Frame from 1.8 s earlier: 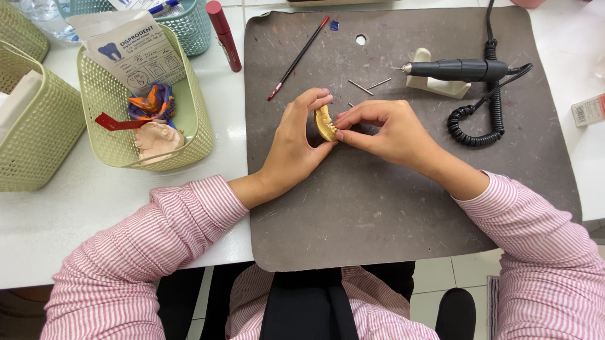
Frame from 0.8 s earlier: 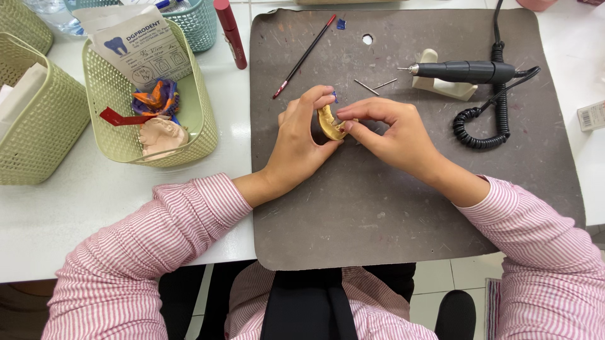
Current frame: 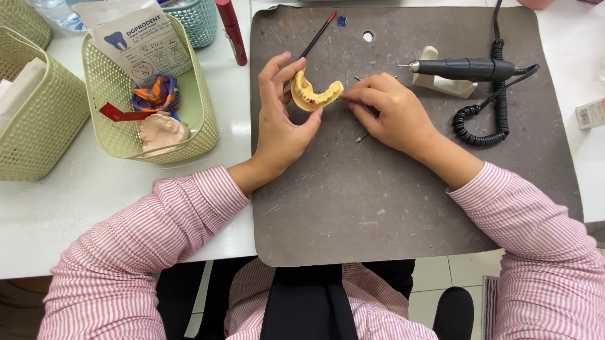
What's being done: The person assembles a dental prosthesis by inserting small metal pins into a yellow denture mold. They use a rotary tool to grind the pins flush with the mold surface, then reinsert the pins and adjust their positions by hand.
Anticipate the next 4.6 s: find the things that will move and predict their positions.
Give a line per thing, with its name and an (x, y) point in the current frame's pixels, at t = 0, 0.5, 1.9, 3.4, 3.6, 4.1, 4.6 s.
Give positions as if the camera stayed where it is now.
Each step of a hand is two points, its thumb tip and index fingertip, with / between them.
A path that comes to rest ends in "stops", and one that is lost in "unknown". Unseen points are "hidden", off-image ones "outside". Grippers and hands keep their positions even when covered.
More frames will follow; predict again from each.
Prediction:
yellow denture mold: (313, 96) (336, 119) (337, 116) (333, 117) (329, 117) (330, 120) (339, 121)
left hand: (320, 112)/(288, 57) (342, 137)/(336, 84) (342, 135)/(336, 82) (343, 135)/(329, 76) (343, 131)/(326, 72) (341, 135)/(330, 81) (346, 141)/(329, 112)
right hand: (353, 104)/(347, 94) (347, 111)/(347, 99) (366, 117)/(363, 104) (355, 126)/(348, 114) (351, 130)/(343, 116) (355, 125)/(350, 109) (349, 143)/(349, 107)

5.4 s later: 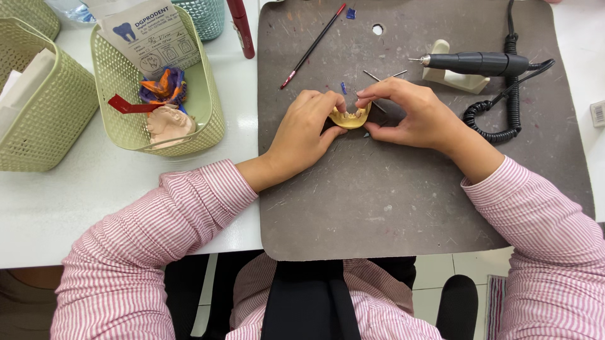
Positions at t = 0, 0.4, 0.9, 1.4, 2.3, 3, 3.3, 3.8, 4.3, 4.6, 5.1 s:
left hand: (344, 131)/(340, 111) (343, 131)/(339, 111) (344, 132)/(344, 109) (344, 130)/(341, 102) (344, 129)/(341, 96) (352, 137)/(357, 118) (347, 128)/(352, 119) (350, 131)/(352, 120) (348, 126)/(354, 113) (350, 129)/(356, 118) (366, 163)/(371, 153)
right hand: (370, 126)/(363, 95) (384, 97)/(396, 100) (370, 113)/(363, 101) (366, 128)/(363, 107) (367, 123)/(365, 114) (366, 125)/(357, 123) (365, 131)/(355, 121) (363, 126)/(364, 120) (363, 125)/(364, 118) (472, 66)/(460, 88) (492, 53)/(467, 70)

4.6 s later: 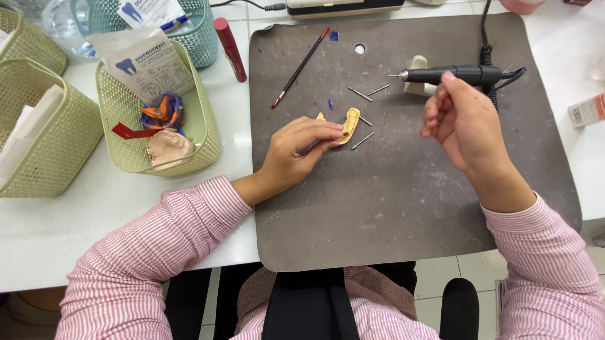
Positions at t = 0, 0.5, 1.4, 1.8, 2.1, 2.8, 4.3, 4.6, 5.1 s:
black rotary tool with coiled cord: (452, 76) (458, 76) outside outside outside outside (409, 188) stops
small metal dental pin: hidden hidden (352, 152) (352, 154) (352, 154) (351, 147) (343, 144) stops
left hand: (336, 145)/(340, 134) (354, 175)/(358, 165) (348, 157)/(351, 150) (349, 158)/(351, 150) (347, 158)/(350, 151) (343, 150)/(350, 145) stops
right hand: (443, 82)/(435, 102) (465, 69)/(444, 85) outside outside outside outside (350, 155)/(360, 146) stops

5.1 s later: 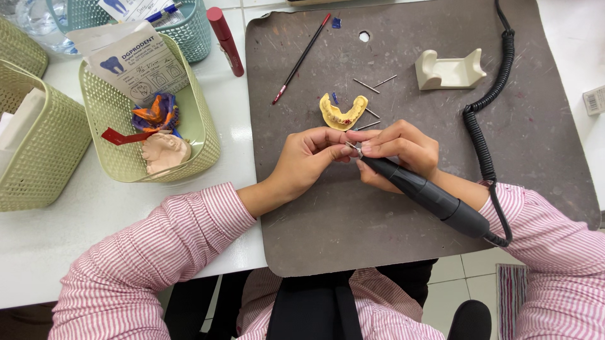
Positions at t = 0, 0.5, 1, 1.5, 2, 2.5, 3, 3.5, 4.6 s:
black rotary tool with coiled cord: (424, 193) (423, 196) (424, 195) (424, 196) (426, 193) (427, 192) (428, 191) (434, 185) (428, 191)

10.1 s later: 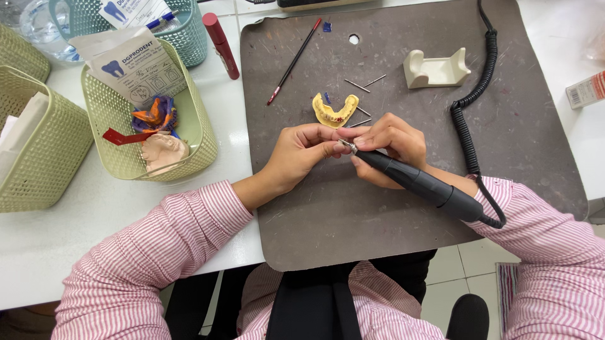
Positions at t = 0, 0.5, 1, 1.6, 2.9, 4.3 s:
black rotary tool with coiled cord: (419, 182) (447, 141) (458, 66) (451, 60) stops
left hand: (338, 146)/(344, 140) (337, 144)/(344, 139) (340, 145)/(347, 141) (342, 145)/(348, 142) (335, 120)/(337, 110) (333, 121)/(331, 114)
right hand: (354, 155)/(363, 145) (383, 114)/(389, 102) (429, 43)/(413, 74) outside outside (344, 124)/(333, 109)

